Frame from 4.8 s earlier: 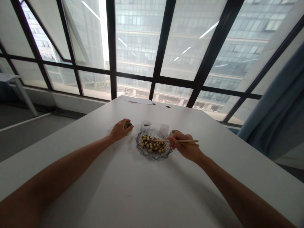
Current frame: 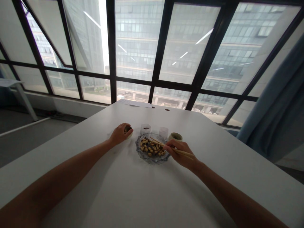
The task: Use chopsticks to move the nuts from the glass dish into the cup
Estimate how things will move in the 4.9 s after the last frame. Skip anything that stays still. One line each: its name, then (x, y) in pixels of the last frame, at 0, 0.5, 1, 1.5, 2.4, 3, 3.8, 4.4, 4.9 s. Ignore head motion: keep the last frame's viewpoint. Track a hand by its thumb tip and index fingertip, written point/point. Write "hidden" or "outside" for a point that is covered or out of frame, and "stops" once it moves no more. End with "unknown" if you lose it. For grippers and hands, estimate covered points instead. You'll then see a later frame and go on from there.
wooden chopsticks: (171, 148) (172, 149) (171, 149) (171, 149) (181, 136) (185, 134) (167, 132) (166, 129) (163, 132)
left hand: (132, 129)/(130, 127) (132, 129)/(130, 127) (132, 130)/(130, 127) (132, 130)/(130, 127) (133, 134)/(130, 124) (136, 131)/(134, 121) (149, 131)/(153, 118) stops
right hand: (164, 146)/(167, 149) (163, 146)/(167, 151) (163, 147)/(165, 150) (163, 146)/(165, 151) (177, 130)/(177, 137) (182, 128)/(180, 134) (159, 130)/(160, 133) (158, 125)/(160, 130) (154, 129)/(158, 134)

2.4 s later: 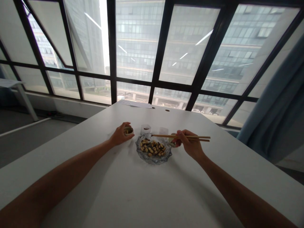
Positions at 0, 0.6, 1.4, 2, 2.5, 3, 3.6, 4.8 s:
wooden chopsticks: (181, 137) (185, 135) (167, 133) (166, 129) (163, 132) (213, 145) (201, 136) (182, 136)
left hand: (133, 135)/(131, 125) (136, 132)/(134, 121) (149, 132)/(154, 119) (149, 131)/(153, 120) (150, 131)/(153, 119) (148, 129)/(146, 121) (135, 132)/(134, 127) (134, 137)/(132, 125)
right hand: (177, 131)/(177, 138) (182, 128)/(180, 134) (159, 131)/(160, 133) (158, 126)/(160, 131) (154, 129)/(158, 134) (202, 136)/(201, 143) (193, 127)/(189, 136) (183, 127)/(177, 135)

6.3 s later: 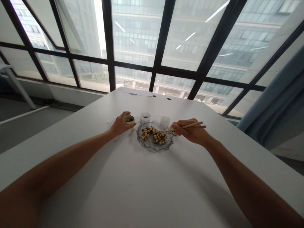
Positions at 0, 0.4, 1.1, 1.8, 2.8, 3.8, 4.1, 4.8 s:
wooden chopsticks: (182, 127) (182, 127) (185, 124) (184, 124) (189, 121) (207, 113) (203, 115) (202, 114)
small translucent plastic cup: (145, 118) (145, 118) (145, 118) (145, 118) (145, 118) (166, 115) (165, 115) (146, 116)
left hand: (135, 123)/(130, 114) (135, 123)/(131, 115) (135, 123)/(130, 115) (135, 123)/(131, 115) (135, 124)/(131, 114) (164, 122)/(171, 107) (163, 121)/(169, 106) (149, 119)/(147, 109)
right hand: (171, 125)/(178, 134) (172, 125)/(178, 135) (179, 116)/(179, 126) (176, 117)/(178, 127) (183, 113)/(181, 122) (204, 102)/(197, 113) (202, 104)/(194, 114) (201, 105)/(192, 114)

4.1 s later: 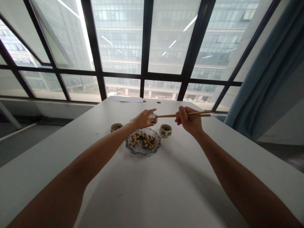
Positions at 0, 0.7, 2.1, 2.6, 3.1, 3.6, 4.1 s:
wooden chopsticks: (183, 115) (182, 115) (161, 123) (168, 134) (169, 139) (170, 135) (169, 136)
small translucent plastic cup: (153, 119) (136, 122) stops
left hand: (152, 125)/(156, 109) (139, 125)/(136, 115) (129, 124)/(127, 121) (124, 129)/(120, 122) (125, 132)/(118, 122) (125, 134)/(121, 123) (126, 133)/(121, 123)
right hand: (179, 106)/(176, 115) (178, 106)/(175, 115) (151, 119)/(156, 128) (160, 129)/(163, 137) (166, 133)/(165, 139) (174, 128)/(170, 134) (168, 130)/(165, 135)

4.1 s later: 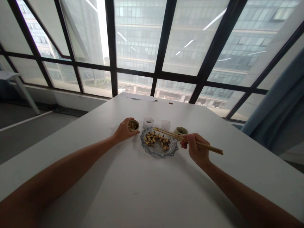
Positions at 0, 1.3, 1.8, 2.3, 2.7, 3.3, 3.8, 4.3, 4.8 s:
wooden chopsticks: (188, 140) (196, 128) (186, 124) (175, 129) (174, 134) (181, 135) (179, 134) (176, 139) (189, 142)
right hand: (189, 134)/(183, 138) (184, 123)/(189, 132) (177, 119)/(181, 129) (165, 127)/(170, 133) (163, 131)/(167, 136) (174, 131)/(175, 137) (171, 130)/(173, 136) (167, 136)/(171, 142) (190, 134)/(186, 140)

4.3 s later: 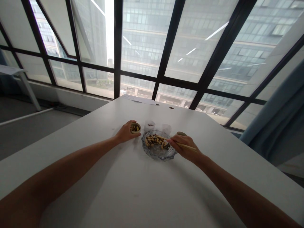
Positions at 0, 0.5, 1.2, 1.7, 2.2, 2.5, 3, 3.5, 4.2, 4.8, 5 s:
wooden chopsticks: (177, 143) (189, 148) (193, 152) (183, 166) (193, 153) (191, 154) (173, 127) (191, 139) (190, 140) (196, 146) (195, 149)
left hand: (140, 134)/(136, 123) (140, 134)/(136, 123) (139, 133)/(135, 122) (139, 132)/(134, 122) (146, 126)/(143, 117) (149, 127)/(153, 117) (150, 128)/(154, 117) (150, 127)/(147, 119) (138, 125)/(134, 121) stops
right hand: (168, 140)/(172, 146) (191, 139)/(187, 146) (194, 145)/(187, 149) (178, 164)/(174, 164) (193, 145)/(186, 150) (192, 147)/(185, 152) (168, 122)/(167, 127) (187, 129)/(185, 141) (181, 134)/(183, 145) (198, 136)/(191, 144) (200, 141)/(192, 148)

